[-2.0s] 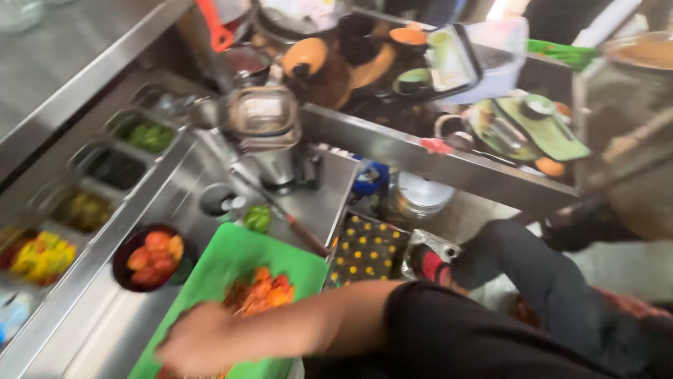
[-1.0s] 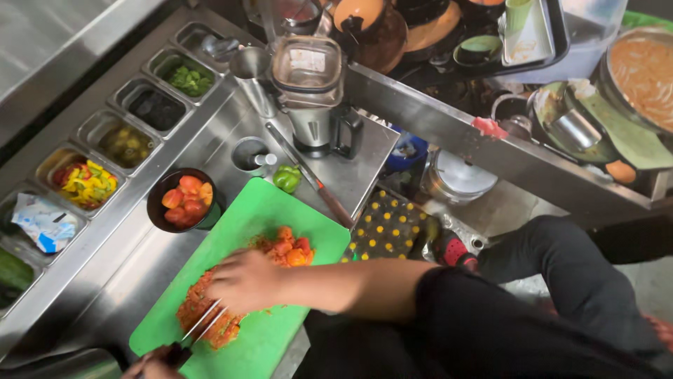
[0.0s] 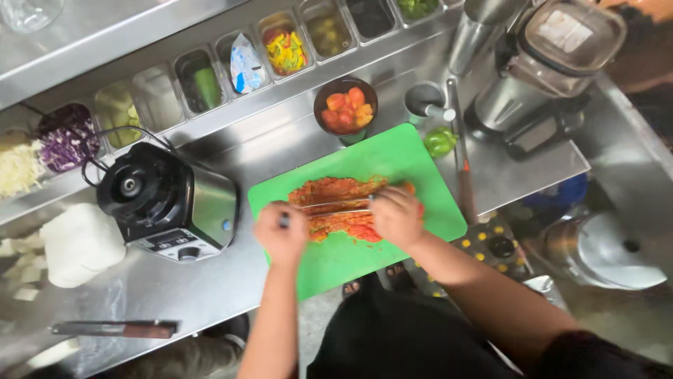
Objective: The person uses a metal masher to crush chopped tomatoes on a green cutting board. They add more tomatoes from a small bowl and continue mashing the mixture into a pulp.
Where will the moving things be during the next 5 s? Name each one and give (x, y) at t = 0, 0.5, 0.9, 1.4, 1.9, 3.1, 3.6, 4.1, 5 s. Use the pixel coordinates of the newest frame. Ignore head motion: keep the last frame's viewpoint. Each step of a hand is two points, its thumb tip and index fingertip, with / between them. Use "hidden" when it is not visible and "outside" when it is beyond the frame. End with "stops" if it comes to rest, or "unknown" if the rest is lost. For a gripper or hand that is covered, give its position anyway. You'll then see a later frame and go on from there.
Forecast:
two-handled double-blade mezzaluna chopper: (336, 207) (342, 198) (341, 194) (309, 192) (318, 195) (309, 203) (319, 193) (304, 209) (328, 237)
left hand: (292, 213)/(290, 218) (296, 189)/(293, 189) (300, 187)/(297, 190) (261, 184)/(263, 190) (270, 199)/(264, 199) (268, 184)/(269, 184) (276, 169)/(278, 169) (274, 176)/(274, 178) (306, 190)/(300, 184)
right hand: (368, 201)/(368, 203) (373, 192)/(372, 195) (378, 193)/(375, 195) (345, 172)/(342, 175) (356, 182)/(352, 186) (345, 174)/(346, 178) (346, 155)/(345, 159) (327, 218)/(325, 221) (354, 254)/(353, 258)

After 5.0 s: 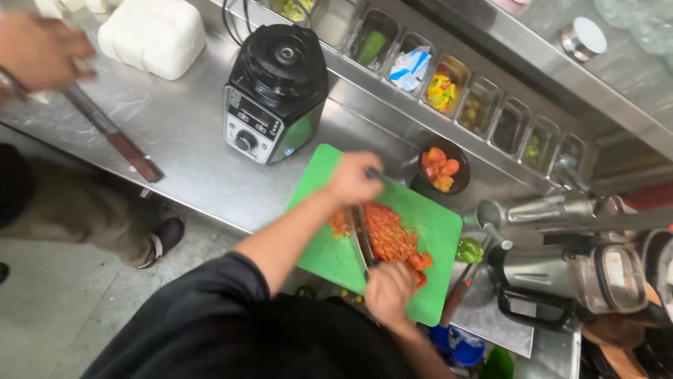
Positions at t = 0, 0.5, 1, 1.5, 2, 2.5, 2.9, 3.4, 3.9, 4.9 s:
two-handled double-blade mezzaluna chopper: (364, 234) (371, 229) (377, 220) (384, 218) (402, 238) (433, 288) (384, 252) (412, 222) (414, 208) (413, 240)
pile of chopped tomatoes: (387, 234) (387, 234) (387, 234) (387, 234) (387, 234) (375, 229) (372, 227) (377, 233) stops
left hand: (375, 184)/(374, 175) (380, 173)/(379, 165) (382, 162)/(380, 154) (370, 167)/(368, 157) (398, 192)/(387, 189) (408, 278)/(403, 271) (344, 247)/(340, 244) (391, 178)/(381, 183) (394, 156)/(385, 160) (406, 191)/(406, 185)
right hand: (380, 265)/(376, 267) (389, 257)/(387, 258) (410, 236)/(408, 240) (420, 231)/(418, 231) (434, 233)/(432, 231) (466, 252)/(467, 249) (417, 200)/(418, 201) (459, 227)/(459, 225) (461, 220)/(462, 218) (445, 258)/(440, 260)

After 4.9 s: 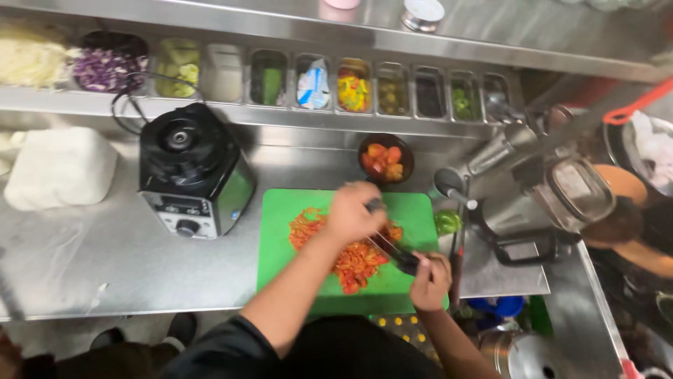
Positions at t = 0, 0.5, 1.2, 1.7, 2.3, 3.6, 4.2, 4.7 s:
two-handled double-blade mezzaluna chopper: (386, 244) (371, 241) (359, 243) (384, 245) (346, 235) (377, 225) (378, 234) (378, 243)
left hand: (363, 202)/(361, 197) (345, 200)/(343, 196) (329, 211)/(323, 210) (353, 219)/(347, 212) (311, 211)/(308, 206) (343, 203)/(343, 192) (339, 212)/(337, 202) (330, 219)/(326, 212)
right hand: (418, 249)/(416, 251) (404, 247)/(403, 250) (394, 229)/(393, 234) (379, 207)/(384, 212) (383, 217)/(388, 220) (406, 216)/(410, 218) (401, 224)/(406, 230) (397, 235)/(403, 236)

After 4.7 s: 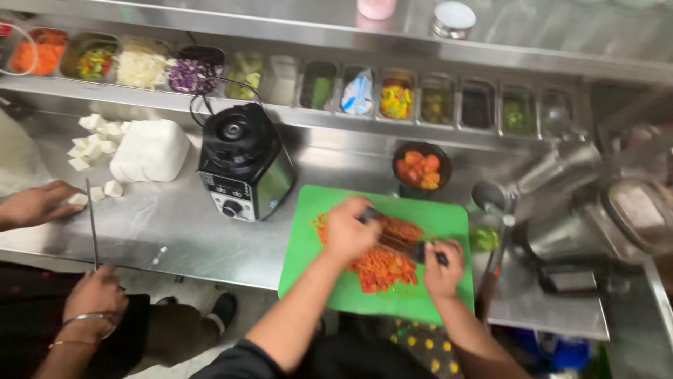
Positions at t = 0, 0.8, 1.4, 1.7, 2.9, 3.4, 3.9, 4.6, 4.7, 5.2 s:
two-handled double-blade mezzaluna chopper: (396, 243) (346, 223) (354, 243) (337, 238) (348, 232) (361, 232) (377, 224) (323, 224) stops
left hand: (354, 216)/(351, 208) (309, 203)/(308, 198) (308, 219)/(308, 213) (302, 222)/(298, 215) (331, 198)/(328, 201) (346, 198)/(343, 199) (358, 189)/(352, 188) (294, 191)/(295, 193) (296, 192)/(297, 193) (290, 204)/(291, 205)
right hand: (415, 237)/(421, 239) (381, 228)/(385, 227) (381, 254)/(391, 257) (372, 251)/(377, 250) (386, 232)/(390, 239) (398, 228)/(402, 233) (415, 213)/(417, 219) (359, 223)/(368, 228) stops

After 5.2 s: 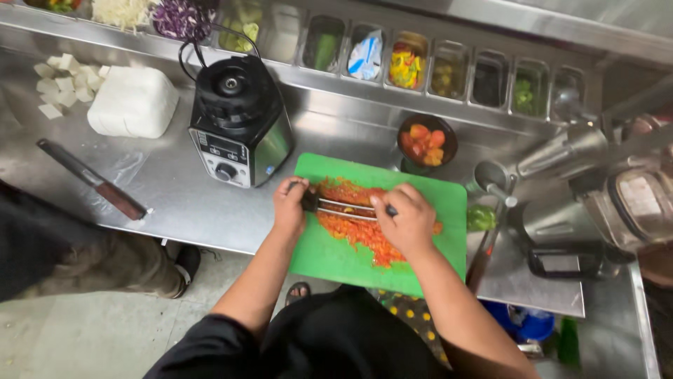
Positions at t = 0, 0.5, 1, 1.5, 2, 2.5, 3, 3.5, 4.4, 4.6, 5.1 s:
two-handled double-blade mezzaluna chopper: (347, 210) (359, 209) (364, 213) (341, 212) (350, 235) (355, 227) (354, 236) (364, 237) (376, 255) (349, 225) (353, 225)
left hand: (312, 187)/(313, 188) (326, 189)/(328, 189) (332, 182)/(332, 186) (307, 191)/(309, 191) (325, 198)/(323, 196) (336, 189)/(334, 187) (332, 203)/(330, 199) (344, 199)/(341, 195) (359, 215)/(350, 207) (332, 188)/(329, 187) (331, 190)/(328, 189)
right hand: (387, 211)/(396, 217) (399, 216)/(409, 224) (402, 201)/(410, 206) (372, 219)/(380, 221) (379, 252)/(387, 257) (386, 241)/(394, 247) (382, 252)/(390, 254) (392, 249)/(399, 249) (391, 268)/(402, 269) (387, 244)/(394, 243) (386, 247)/(394, 247)

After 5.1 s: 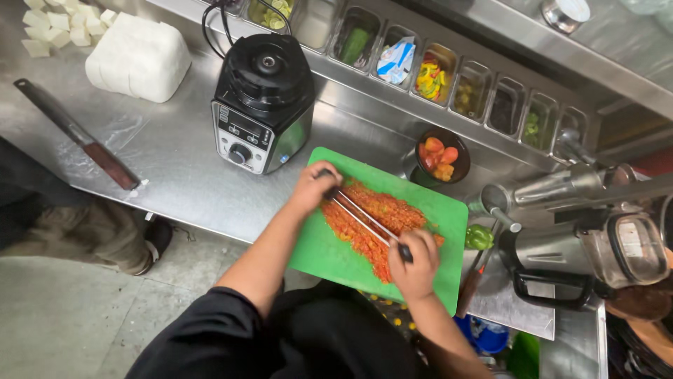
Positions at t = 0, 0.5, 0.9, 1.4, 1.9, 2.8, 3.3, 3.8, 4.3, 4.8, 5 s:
two-handled double-blade mezzaluna chopper: (364, 218) (370, 213) (382, 232) (382, 232) (383, 235) (431, 226) (403, 255) (384, 237) (388, 226) (383, 201) (390, 204)
pile of chopped tomatoes: (374, 223) (374, 223) (374, 223) (374, 223) (374, 223) (388, 233) (387, 227) (360, 214) stops
left hand: (345, 177)/(341, 176) (357, 167)/(353, 166) (374, 183)/(367, 177) (376, 187)/(369, 181) (376, 190)/(369, 186) (421, 172)/(423, 168) (372, 201)/(368, 202) (331, 206)/(327, 209) (356, 198)/(347, 201) (365, 173)/(363, 172) (375, 169)/(373, 169)
right hand: (396, 245)/(405, 246) (405, 239)/(412, 243) (406, 250)/(417, 252) (405, 254)/(418, 256) (405, 265)/(417, 257) (436, 276)/(445, 277) (437, 276)/(442, 270) (425, 210)/(430, 216) (428, 228)/(423, 227) (420, 207)/(422, 206) (427, 212)/(428, 212)

